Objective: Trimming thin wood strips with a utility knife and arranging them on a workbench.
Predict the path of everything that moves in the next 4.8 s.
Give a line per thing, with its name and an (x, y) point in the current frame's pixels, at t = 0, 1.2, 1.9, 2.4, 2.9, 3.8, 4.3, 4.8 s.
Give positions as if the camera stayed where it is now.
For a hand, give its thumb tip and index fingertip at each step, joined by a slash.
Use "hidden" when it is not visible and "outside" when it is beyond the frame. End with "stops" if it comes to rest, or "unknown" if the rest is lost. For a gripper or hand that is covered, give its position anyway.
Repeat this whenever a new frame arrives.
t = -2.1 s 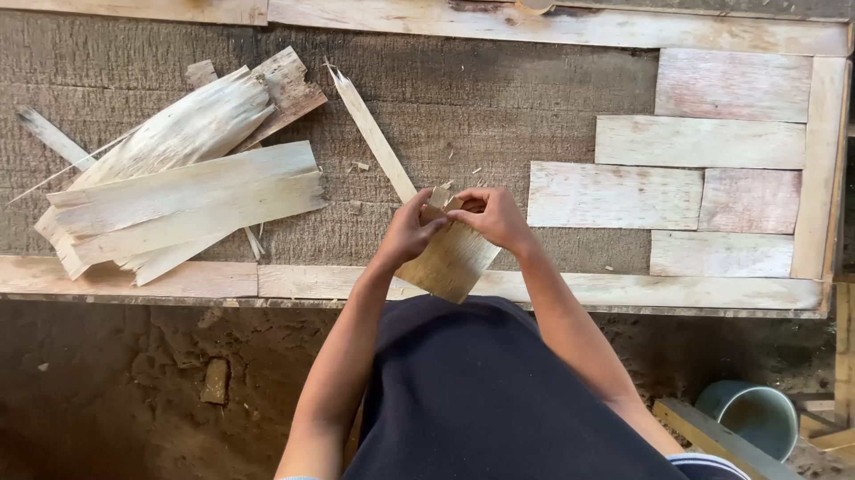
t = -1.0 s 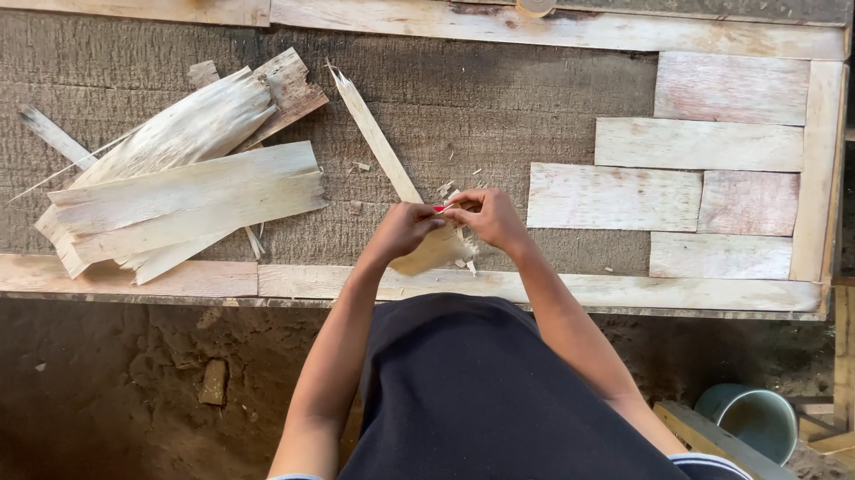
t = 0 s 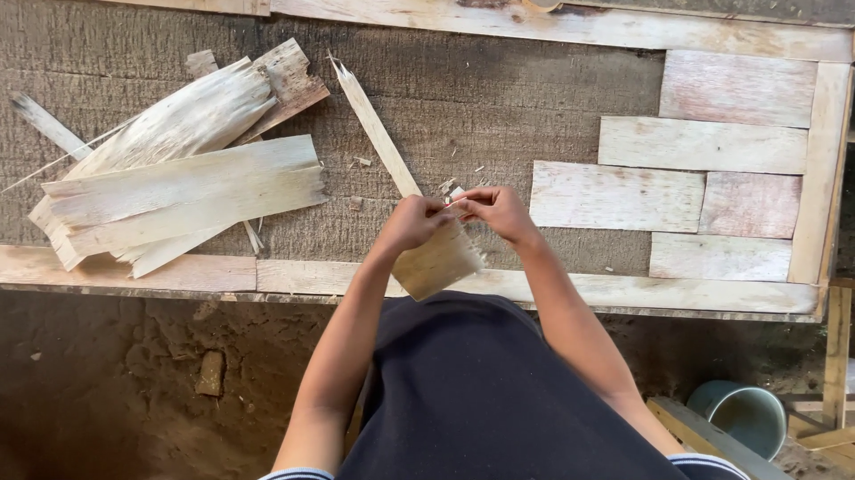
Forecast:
small square veneer piece: (436, 259) (380, 252) (368, 261) (384, 287) (374, 285) (381, 311) stops
red utility knife: hidden (433, 210) (430, 196) (381, 199) (346, 210) (361, 248) (351, 256) (352, 247)
long narrow pointed wood strip: (381, 141) (381, 141) (381, 141) (381, 141) (380, 151) (529, 145) (462, 149) (496, 139)
left hand: (448, 218)/(448, 219) (396, 225)/(395, 220) (379, 222)/(374, 225) (412, 215)/(407, 228) (367, 217)/(372, 227) (373, 238)/(380, 248) (365, 245)/(373, 258) (366, 241)/(373, 250)
right hand: (458, 203)/(456, 198) (456, 216)/(459, 199) (439, 220)/(447, 213) (392, 237)/(391, 209) (423, 238)/(427, 220) (503, 236)/(513, 211) (446, 235)/(449, 221) (463, 228)/(471, 208)

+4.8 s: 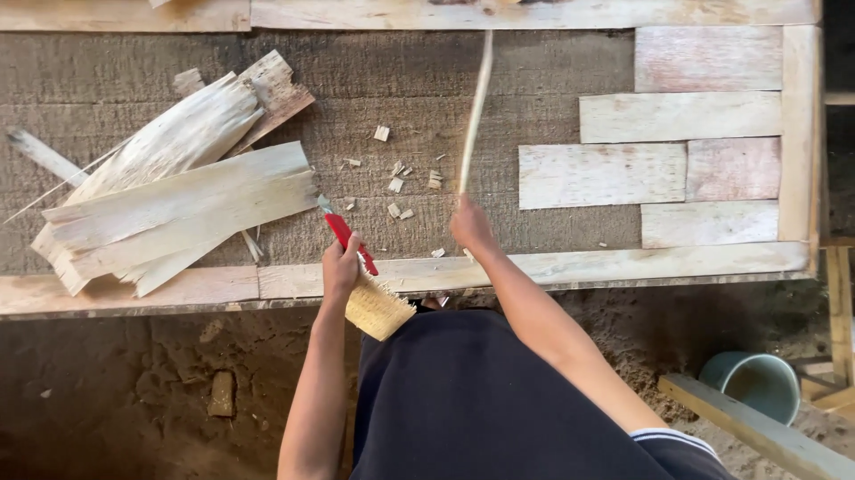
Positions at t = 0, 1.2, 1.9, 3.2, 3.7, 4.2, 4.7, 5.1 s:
small square veneer piece: (377, 305) (351, 300) (324, 296) (309, 303) (295, 295) (299, 290) (289, 286) (289, 277)
red utility knife: (346, 236) (338, 225) (305, 223) (285, 230) (268, 226) (276, 218) (263, 217) (264, 208)
long narrow pointed wood strip: (474, 120) (482, 151) (445, 134) (461, 131) (369, 129) (353, 130) (439, 93) (398, 119)
left hand: (361, 236)/(369, 246) (352, 226)/(358, 238) (321, 225)/(327, 238) (301, 230)/(311, 240) (286, 225)/(297, 236) (293, 217)/(302, 230) (274, 217)/(285, 228) (281, 207)/(291, 218)
right hand: (455, 217)/(461, 197) (476, 248)/(482, 239) (439, 226)/(443, 218) (437, 223)/(446, 209) (371, 229)/(378, 212) (353, 231)/(366, 213) (431, 190)/(437, 179) (382, 204)/(389, 196)

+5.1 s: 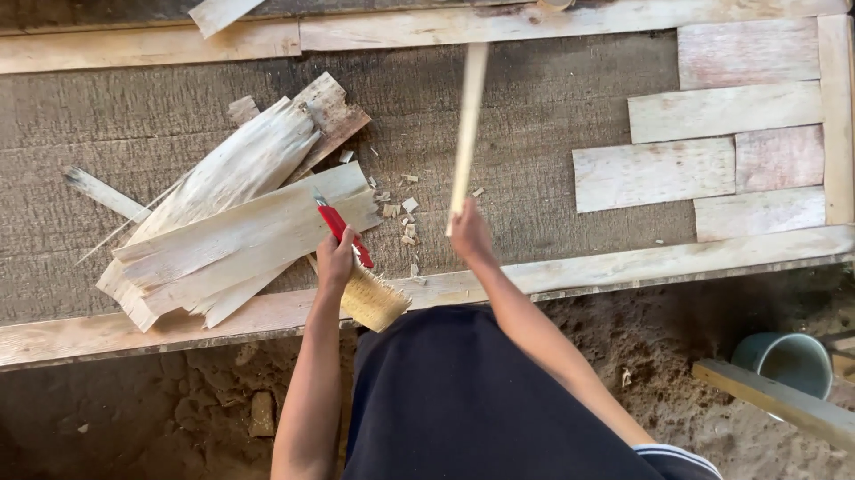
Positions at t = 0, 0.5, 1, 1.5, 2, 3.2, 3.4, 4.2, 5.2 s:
small square veneer piece: (371, 297) (377, 304) (370, 302) (367, 293) (370, 298) (399, 287) (419, 279) (490, 261) (487, 174)
red utility knife: (342, 231) (352, 233) (340, 236) (334, 227) (339, 234) (375, 208) (398, 199) (535, 194) (538, 161)
long narrow pointed wood strip: (468, 133) (393, 162) (534, 97) (455, 95) (451, 123) (448, 141) (433, 145) (417, 146) (417, 146)
left hand: (359, 229)/(367, 238) (369, 233)/(376, 244) (356, 234)/(366, 243) (350, 225)/(359, 236) (354, 231)/(363, 241) (396, 212)/(394, 224) (418, 206)/(414, 218) (515, 198)/(504, 193) (514, 184)/(507, 152)
right hand: (451, 217)/(456, 209) (424, 252)/(427, 242) (499, 182)/(508, 177) (440, 186)/(448, 177) (452, 212)/(453, 200) (463, 224)/(469, 217) (451, 228)/(455, 218) (532, 186)/(524, 192) (531, 172)/(529, 173)

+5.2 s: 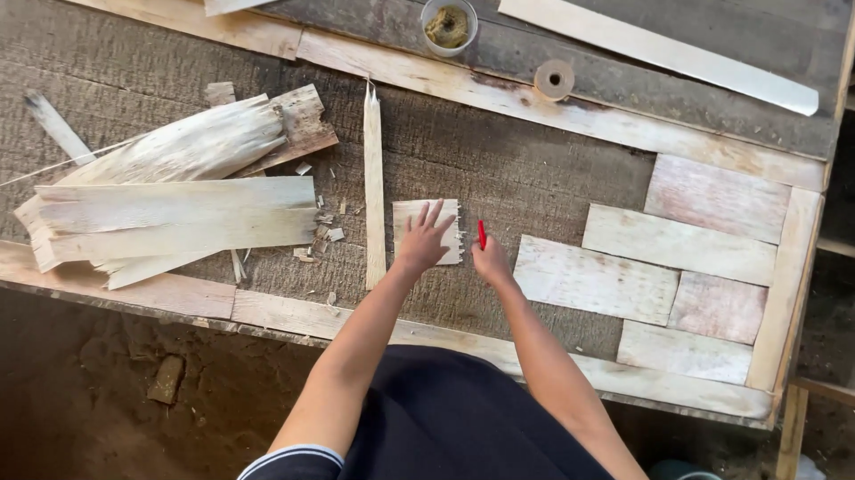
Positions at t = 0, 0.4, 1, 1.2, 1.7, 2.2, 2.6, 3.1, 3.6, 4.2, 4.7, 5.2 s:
small square veneer piece: (427, 232) (426, 230) (425, 230) (425, 230) (424, 231) (425, 232) (425, 230) (425, 231) (424, 229) (428, 230) (427, 235) (453, 252)
red utility knife: (482, 236) (470, 216) (464, 216) (465, 217) (463, 220) (461, 234) (462, 250) (462, 263) (463, 277) (486, 281) (475, 272) (512, 262)
left hand: (449, 251)/(454, 218) (445, 255)/(451, 215) (445, 254)/(451, 216) (446, 254)/(451, 217) (443, 257)/(448, 219) (442, 257)/(448, 220) (442, 256)/(447, 219) (442, 255)/(447, 218) (442, 255)/(446, 217) (446, 270)/(450, 224) (442, 272)/(446, 258) (445, 240)/(441, 241)
right hand: (471, 244)/(472, 244) (463, 227)/(468, 229) (457, 230)/(460, 235) (458, 230)/(459, 236) (456, 232)/(460, 235) (454, 250)/(458, 251) (456, 269)/(458, 269) (455, 279)/(458, 279) (455, 293)/(458, 292) (479, 287)/(479, 292) (454, 268)/(460, 269) (486, 256)/(490, 256)

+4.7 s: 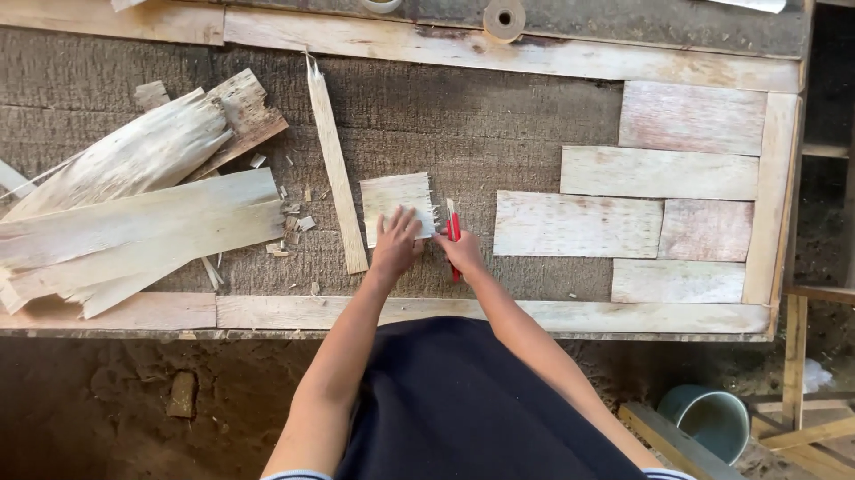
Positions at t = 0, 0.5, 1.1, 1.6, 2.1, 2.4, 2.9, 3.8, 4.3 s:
small square veneer piece: (398, 208) (423, 220) (428, 257) (421, 259) (421, 259) (422, 279) (402, 256) (392, 225) (392, 227)
red utility knife: (454, 237) (484, 221) (488, 234) (494, 241) (485, 242) (485, 246) (481, 242) (427, 206) (426, 207)
left hand: (420, 244)/(421, 228) (413, 210)/(410, 211) (410, 231)/(415, 223) (403, 235)/(407, 225) (400, 240)/(402, 228) (411, 257)/(415, 245) (406, 235)/(405, 220) (408, 231)/(413, 206) (408, 233)/(414, 205)
right hand: (432, 236)/(439, 237) (458, 219)/(462, 218) (461, 236)/(465, 240) (468, 243)/(473, 246) (470, 237)/(469, 247) (457, 248)/(456, 246) (461, 237)/(462, 247) (423, 215)/(431, 215) (422, 221)/(427, 222)

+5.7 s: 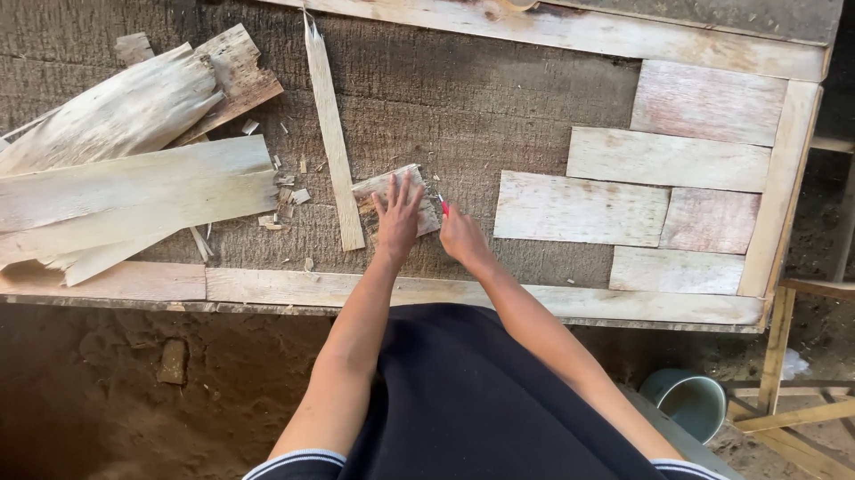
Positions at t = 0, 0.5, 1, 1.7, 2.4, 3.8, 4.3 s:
red utility knife: (445, 208) (441, 191) (428, 178) (432, 195) (449, 222) (437, 194) (431, 193)
right hand: (440, 218)/(445, 220) (432, 203)/(438, 207) (425, 192)/(432, 194) (424, 210)/(436, 202) (444, 231)/(451, 236) (430, 204)/(438, 206) (428, 205)/(437, 204)

